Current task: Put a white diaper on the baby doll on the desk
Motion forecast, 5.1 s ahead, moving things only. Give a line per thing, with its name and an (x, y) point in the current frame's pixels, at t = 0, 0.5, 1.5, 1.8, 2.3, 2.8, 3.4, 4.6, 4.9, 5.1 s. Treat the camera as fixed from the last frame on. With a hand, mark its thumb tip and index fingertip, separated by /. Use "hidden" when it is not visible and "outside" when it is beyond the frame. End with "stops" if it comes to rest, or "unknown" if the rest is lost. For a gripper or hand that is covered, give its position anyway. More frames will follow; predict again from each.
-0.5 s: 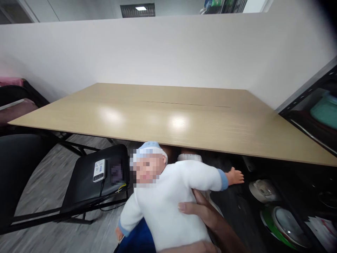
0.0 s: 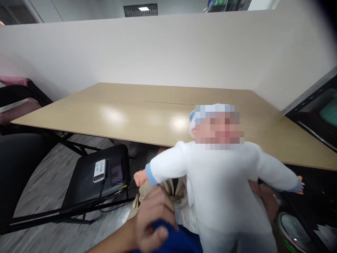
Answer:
baby doll in white outfit: (185, 169) (192, 135) (184, 105) (184, 102) (183, 97) (183, 95) stops
left hand: (167, 232)/(176, 226) (178, 116)/(185, 120) (179, 97)/(183, 101) (178, 95)/(184, 99) (179, 94)/(183, 95) unknown

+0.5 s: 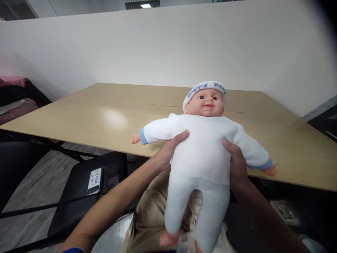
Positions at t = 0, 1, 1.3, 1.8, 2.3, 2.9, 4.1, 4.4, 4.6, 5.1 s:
baby doll in white outfit: (203, 155) (190, 111) (189, 107) (188, 101) (188, 99) stops
left hand: (186, 130)/(194, 132) (184, 102)/(188, 105) (183, 98)/(189, 103) (184, 98)/(188, 99) unknown
right hand: (219, 139)/(212, 137) (200, 108)/(197, 106) (199, 109)/(199, 105) (199, 107)/(201, 105) (195, 115)/(199, 103) (196, 113)/(199, 102) (193, 117)/(195, 104) (196, 114)/(197, 103) (200, 111)/(200, 102) (206, 112)/(209, 106)

